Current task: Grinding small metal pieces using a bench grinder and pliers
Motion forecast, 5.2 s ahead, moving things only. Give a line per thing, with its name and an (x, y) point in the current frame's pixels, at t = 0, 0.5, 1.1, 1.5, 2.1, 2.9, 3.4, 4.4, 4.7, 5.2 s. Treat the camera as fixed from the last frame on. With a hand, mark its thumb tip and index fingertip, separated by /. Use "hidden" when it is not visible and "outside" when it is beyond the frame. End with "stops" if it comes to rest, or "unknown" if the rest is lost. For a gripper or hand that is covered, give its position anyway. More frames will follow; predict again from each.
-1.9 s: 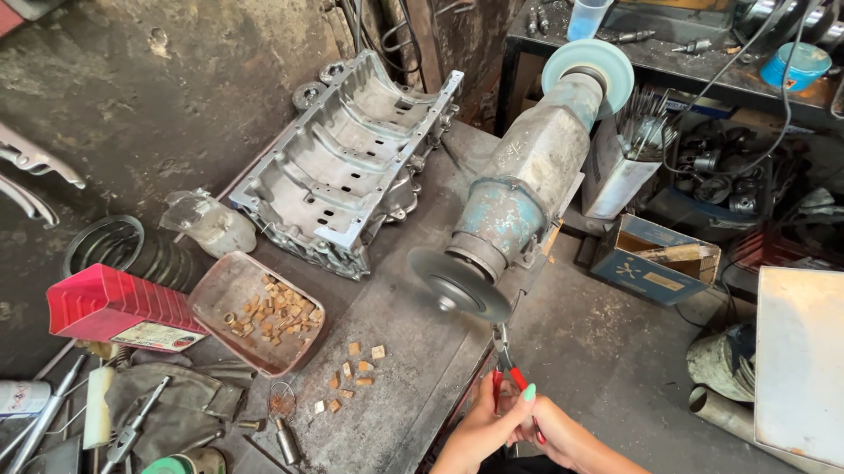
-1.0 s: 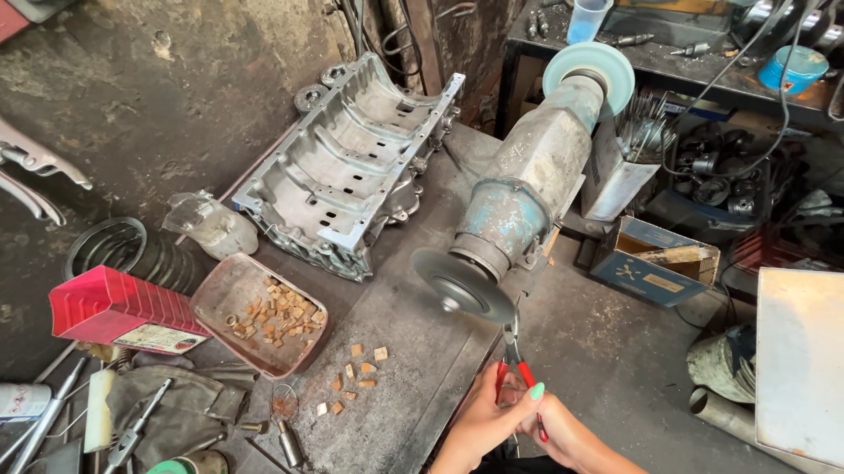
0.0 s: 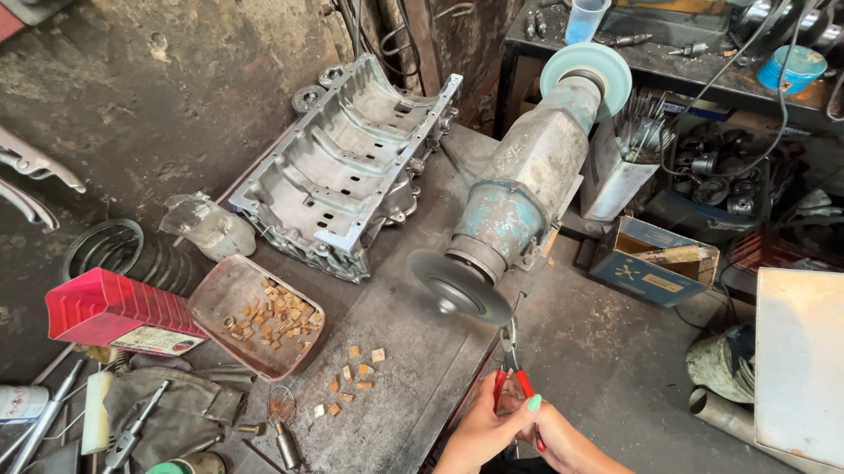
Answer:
red-handled pliers: (510, 365) (506, 364) (547, 367) (528, 366) (525, 364) (519, 366) (528, 363) (537, 431) (510, 452) (492, 463)
small square metal piece: (508, 325) (503, 329) (546, 327) (520, 326) (514, 325) (510, 327) (516, 324) (519, 402) (481, 437) (460, 446)
left hand: (535, 400)/(517, 382) (528, 395)/(519, 381) (557, 422)/(530, 371) (549, 410)/(526, 362) (546, 406)/(526, 363) (537, 401)/(528, 369) (544, 407)/(525, 364) (498, 448)/(492, 379) (483, 454)/(493, 416) (464, 454)/(471, 434)
right hand: (502, 404)/(481, 396) (511, 418)/(486, 403) (552, 432)/(513, 395) (525, 404)/(510, 390) (524, 407)/(512, 397) (522, 408)/(514, 399) (528, 411)/(519, 402) (540, 470)/(502, 438) outside/(483, 451) outside/(456, 469)

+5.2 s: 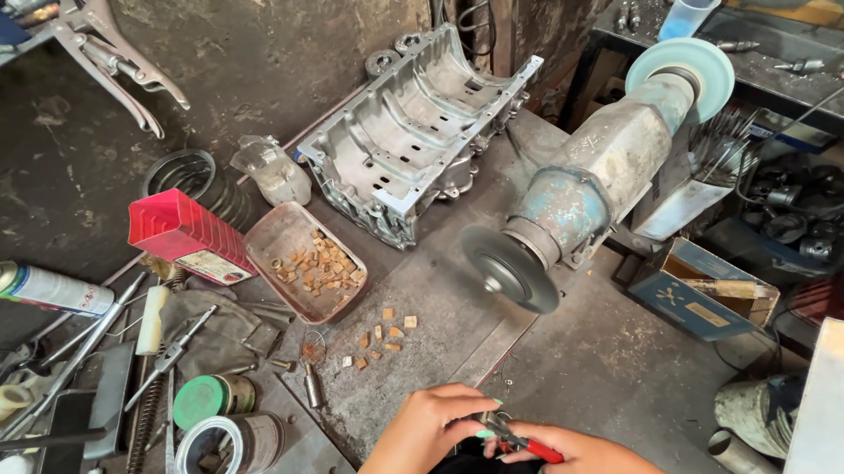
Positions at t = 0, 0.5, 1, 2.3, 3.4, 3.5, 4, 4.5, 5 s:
red-handled pliers: (514, 440) (511, 425) (513, 425) (507, 389) (575, 377) (573, 374) (547, 361) stops
small square metal piece: (485, 417) (475, 401) (480, 407) (477, 376) (577, 338) (574, 332) (547, 320) stops
left hand: (488, 426)/(497, 409) (477, 413)/(483, 389) (493, 425)/(489, 392) (510, 396)/(510, 383) (584, 389)/(600, 393) (576, 394)/(574, 394) (539, 365)/(540, 386) (538, 366)/(543, 378) (538, 369)/(543, 379)
right hand: (513, 469)/(477, 438) (518, 459)/(490, 402) (521, 458)/(493, 406) (513, 447)/(521, 374) (579, 442)/(529, 398) (567, 466)/(568, 423) (547, 414)/(513, 375) (549, 411)/(511, 372) (545, 412)/(505, 372)

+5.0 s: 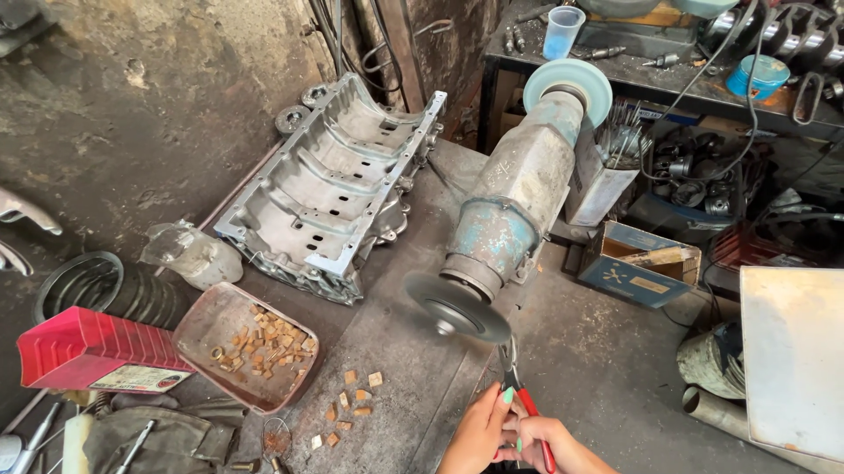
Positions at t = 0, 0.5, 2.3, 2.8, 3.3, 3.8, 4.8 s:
right hand: (523, 440)/(477, 407) (509, 440)/(476, 432) unknown

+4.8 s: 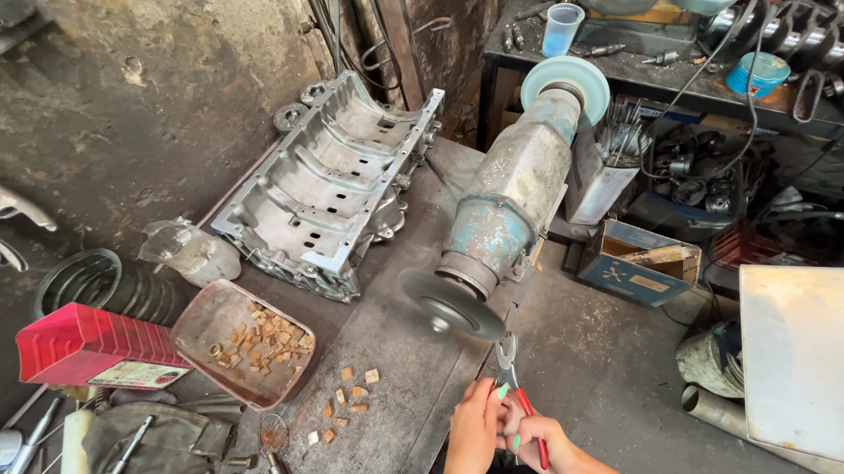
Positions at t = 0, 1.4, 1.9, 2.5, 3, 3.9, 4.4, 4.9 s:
red-handled pliers: (509, 381) (508, 384) (504, 384) (557, 430) (535, 464) (525, 451) (522, 456) (526, 451)
small square metal piece: (505, 341) (502, 342) (496, 345) (535, 392) (507, 442) (499, 427) (496, 424) (484, 411)
left hand: (496, 390)/(500, 394) (498, 389)/(503, 391) (503, 395)/(515, 398) (527, 427)/(521, 374) (506, 452)/(514, 425) (497, 431)/(502, 425) (498, 431)/(490, 420) (481, 419)/(481, 407)
right hand: (519, 443)/(479, 401) (513, 441)/(476, 392) (514, 439)/(479, 403) (570, 463)/(516, 432) outside outside/(489, 455) outside/(487, 453) outside/(501, 439)

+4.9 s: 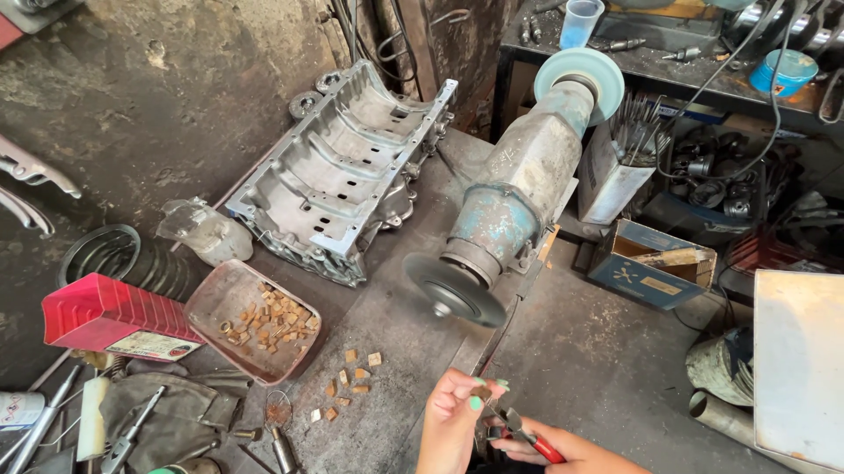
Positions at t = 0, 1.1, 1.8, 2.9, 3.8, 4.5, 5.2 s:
red-handled pliers: (522, 436) (514, 430) (513, 424) (526, 405) (541, 366) (464, 401) (512, 398)
small square metal piece: (481, 394) (495, 400) (496, 395) (499, 374) (511, 331) (436, 395) (474, 384)
left hand: (478, 401)/(479, 390) (497, 407)/(486, 398) (499, 403)/(488, 392) (542, 393)/(548, 363) (578, 395)/(566, 355) (421, 391)/(425, 376) (480, 385)/(471, 378)
right hand: (528, 468)/(498, 423) (514, 465)/(484, 411) (513, 461)/(478, 413) (537, 449)/(528, 388) (555, 411)/(555, 372) (496, 442)/(485, 381) (527, 417)/(518, 381)

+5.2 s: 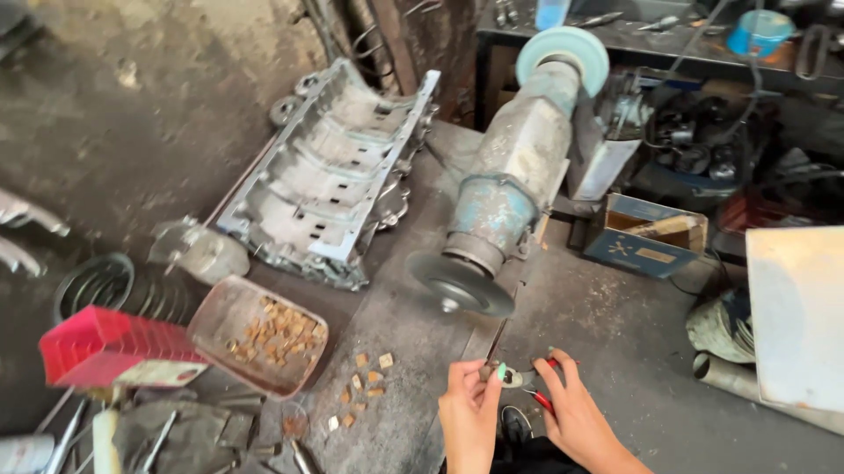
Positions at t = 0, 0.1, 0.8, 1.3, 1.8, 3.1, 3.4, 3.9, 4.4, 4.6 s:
red-handled pliers: (527, 382) (535, 385) (560, 372) (558, 363) (563, 367) (568, 374) (568, 374) (569, 375) stops
small square metal piece: (489, 373) (498, 374) (532, 364) (529, 361) (536, 365) (540, 371) (544, 370) (541, 370) (546, 370) (552, 377)
left hand: (496, 374)/(486, 367) (504, 380)/(493, 369) (539, 370)/(529, 360) (538, 366)/(526, 356) (544, 367)/(526, 340) (548, 379)/(545, 355) (557, 379)/(546, 347) (552, 379)/(546, 367) (556, 379)/(552, 373) (571, 387)/(557, 361)
right hand: (544, 399)/(532, 364) (550, 402)/(541, 369) (577, 385)/(566, 347) (580, 370)/(565, 341) (581, 375)/(569, 348) (593, 384)/(578, 354) (594, 388)/(578, 354) (594, 388)/(580, 353) (603, 386)/(583, 354) (602, 389)/(586, 355)

